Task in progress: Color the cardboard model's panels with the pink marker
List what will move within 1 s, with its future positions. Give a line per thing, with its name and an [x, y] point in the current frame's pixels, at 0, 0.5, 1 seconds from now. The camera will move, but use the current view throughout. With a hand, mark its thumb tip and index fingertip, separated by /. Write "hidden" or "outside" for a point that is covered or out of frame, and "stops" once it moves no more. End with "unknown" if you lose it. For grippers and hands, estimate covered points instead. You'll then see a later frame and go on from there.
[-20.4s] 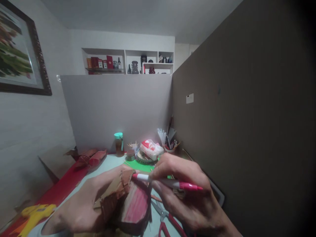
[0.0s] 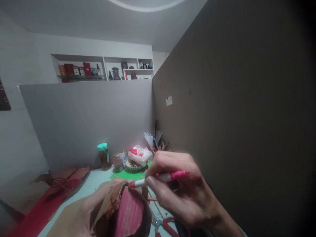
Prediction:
right hand: [151, 180]/[158, 195] [148, 180]/[155, 197] [144, 176]/[150, 196]

